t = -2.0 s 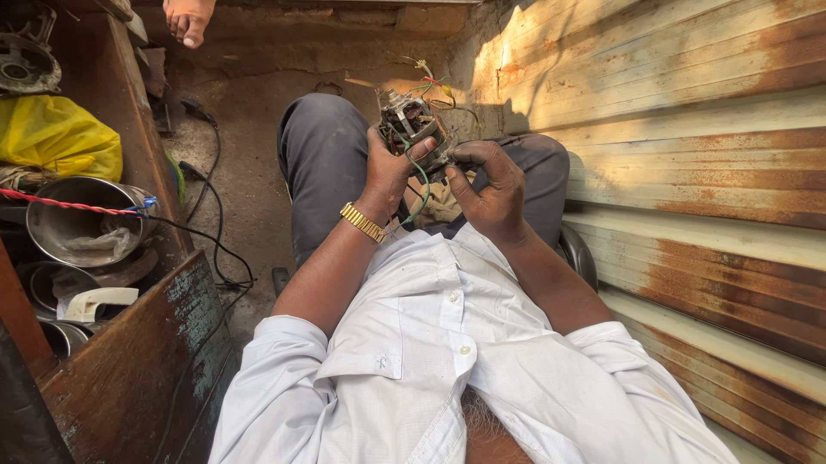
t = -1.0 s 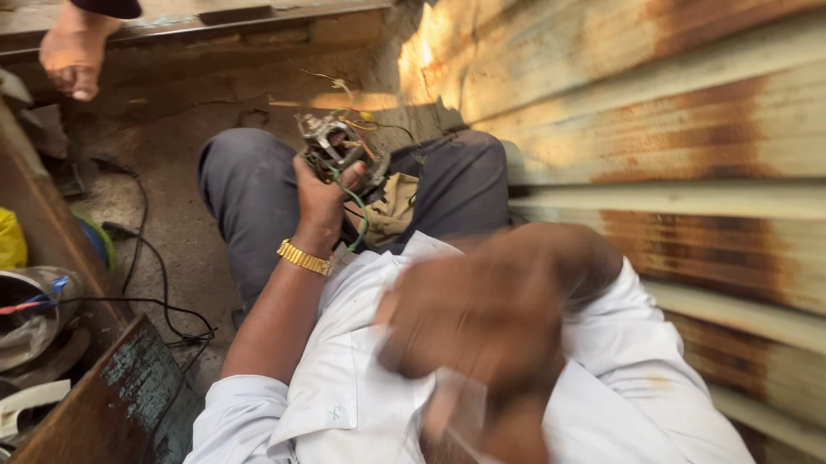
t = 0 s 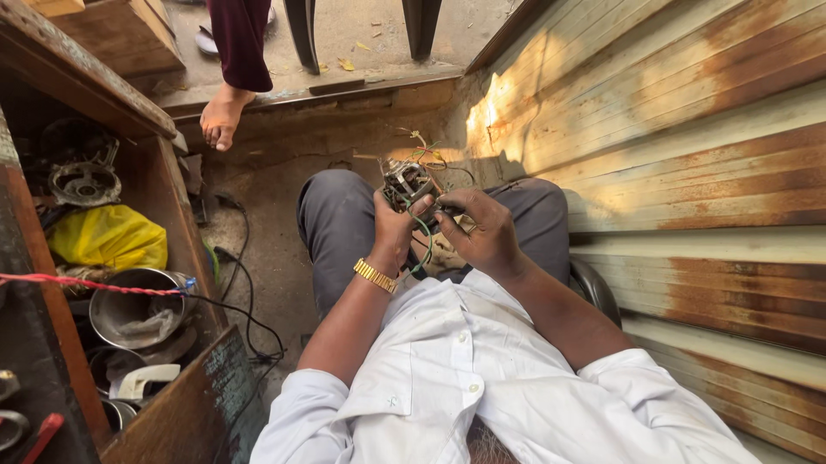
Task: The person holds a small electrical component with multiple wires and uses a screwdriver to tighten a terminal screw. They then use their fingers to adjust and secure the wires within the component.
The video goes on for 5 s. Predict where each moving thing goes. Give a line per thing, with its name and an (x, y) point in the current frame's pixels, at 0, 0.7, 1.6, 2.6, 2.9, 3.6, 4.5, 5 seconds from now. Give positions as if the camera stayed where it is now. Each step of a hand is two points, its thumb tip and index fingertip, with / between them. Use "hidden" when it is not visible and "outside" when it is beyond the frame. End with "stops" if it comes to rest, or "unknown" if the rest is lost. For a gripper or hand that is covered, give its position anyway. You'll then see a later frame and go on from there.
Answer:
small electric motor with wires: (409, 187) (406, 193) (397, 197) (394, 200) (392, 201) (407, 207) stops
left hand: (440, 178)/(405, 161) (436, 184)/(402, 169) (429, 199)/(391, 175) (429, 205)/(387, 176) (429, 203)/(385, 176) (441, 216)/(405, 183) (432, 211)/(408, 184) (435, 213)/(409, 185)
right hand: (441, 216)/(444, 202) (437, 227)/(440, 213) (424, 199)/(430, 188) (415, 200)/(419, 190) (410, 200)/(410, 191) (415, 199)/(413, 185) (407, 204)/(401, 188) (405, 207)/(399, 192)

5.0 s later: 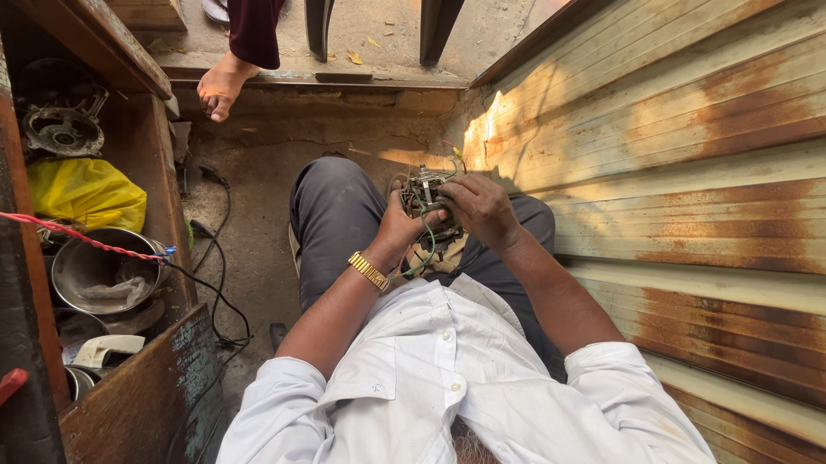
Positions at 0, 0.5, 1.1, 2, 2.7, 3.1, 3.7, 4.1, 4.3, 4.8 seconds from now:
left hand: (457, 201)/(429, 174) (454, 198)/(428, 173) (455, 201)/(422, 173) (455, 204)/(414, 167) (455, 202)/(421, 170) (453, 201)/(421, 170) (454, 199)/(415, 165) (452, 201)/(394, 165) (450, 199)/(411, 165) (452, 203)/(394, 167)

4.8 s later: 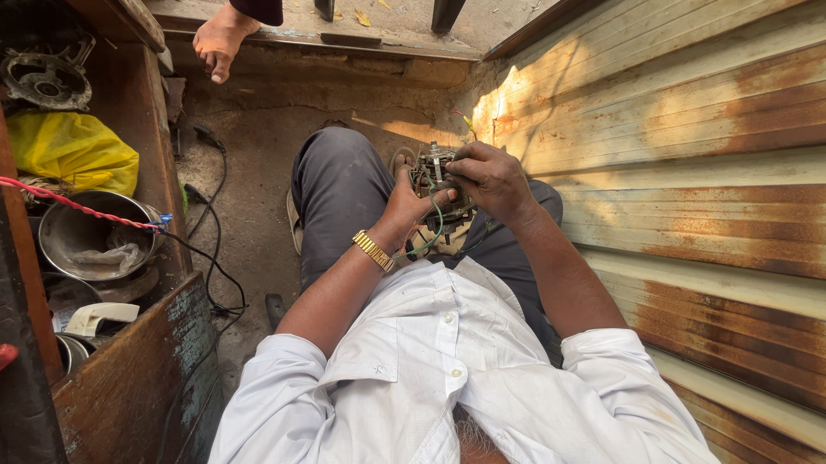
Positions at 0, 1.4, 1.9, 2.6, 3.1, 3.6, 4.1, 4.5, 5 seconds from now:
left hand: (466, 185)/(405, 145) (472, 184)/(430, 148) (470, 179)/(433, 151) (465, 173)/(428, 149) (466, 174)/(425, 147) stops
right hand: (439, 172)/(434, 156) (439, 170)/(444, 157) (434, 166)/(438, 152) (435, 160)/(437, 145) (437, 154)/(440, 142) (437, 155)/(440, 145) (435, 152)/(440, 138) (436, 153)/(442, 139) (437, 153)/(446, 141)

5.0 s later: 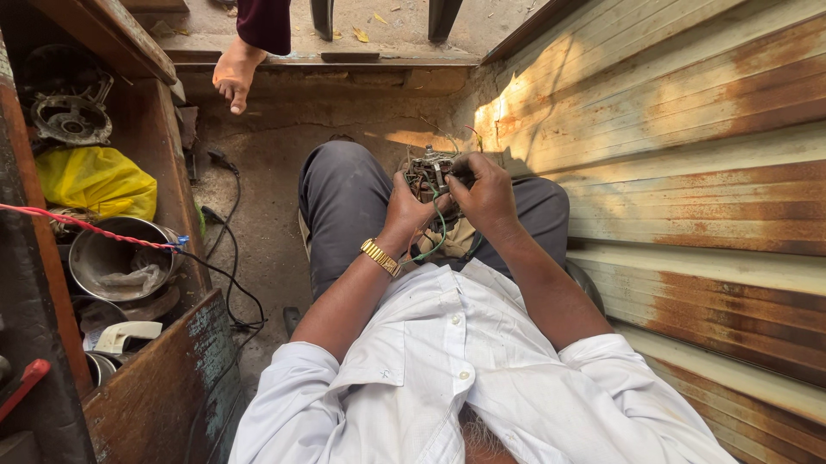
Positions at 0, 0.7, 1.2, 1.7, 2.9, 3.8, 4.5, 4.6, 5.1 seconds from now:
right hand: (435, 163)/(444, 151) (433, 162)/(440, 155) (438, 170)/(440, 157) (433, 176)/(434, 162) (438, 182)/(433, 164) (431, 188)/(415, 162) (435, 181)/(422, 158) stops

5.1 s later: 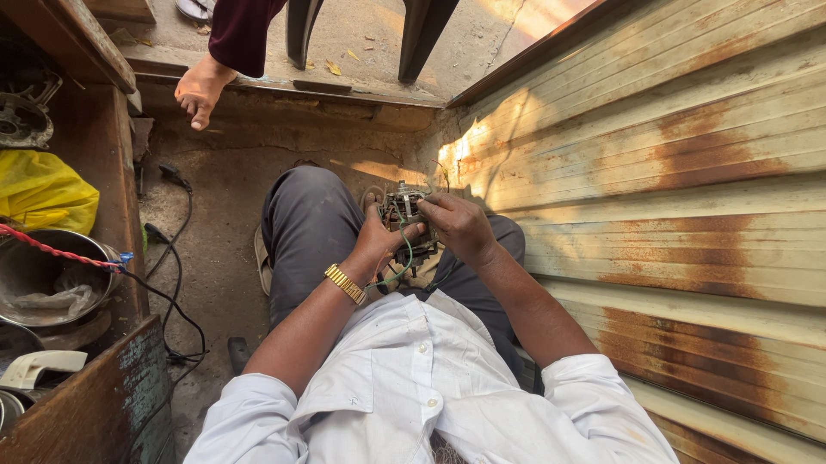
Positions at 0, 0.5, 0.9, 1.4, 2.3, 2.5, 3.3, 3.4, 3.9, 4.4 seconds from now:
left hand: (438, 213)/(397, 184) (438, 217)/(396, 182) (438, 219)/(399, 187) (440, 218)/(397, 186) (440, 218)/(393, 181) (438, 219)/(395, 190) (440, 220)/(392, 182) (441, 224)/(377, 177) (442, 222)/(404, 184) (438, 221)/(397, 197)
right hand: (409, 206)/(400, 185) (407, 209)/(407, 192) (411, 210)/(410, 191) (408, 208)/(406, 188) (408, 207)/(408, 186) (407, 208)/(408, 189) (406, 212)/(412, 198) stops

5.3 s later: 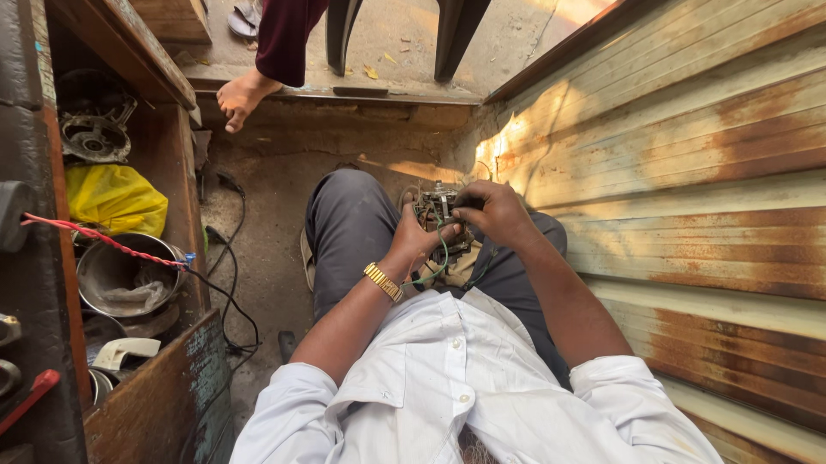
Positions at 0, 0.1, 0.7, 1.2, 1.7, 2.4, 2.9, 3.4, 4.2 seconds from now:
small electric motor with wires: (439, 211) (438, 211) (438, 211) (439, 211) (440, 212) (434, 237) (409, 237) (387, 236) (388, 238)
left hand: (472, 217)/(437, 191) (472, 218)/(435, 187) (473, 220)/(426, 191) (472, 220)/(426, 183) (475, 223)/(429, 186) (472, 242)/(433, 206) (445, 238)/(406, 211) (422, 236)/(382, 213) (425, 240)/(382, 213)
right hand: (442, 207)/(442, 195) (440, 207)/(442, 196) (441, 209)/(442, 195) (446, 211)/(449, 199) (448, 213)/(452, 201) (440, 241)/(447, 228) (414, 244)/(414, 225) (396, 242)/(392, 225) (398, 248)/(396, 225)

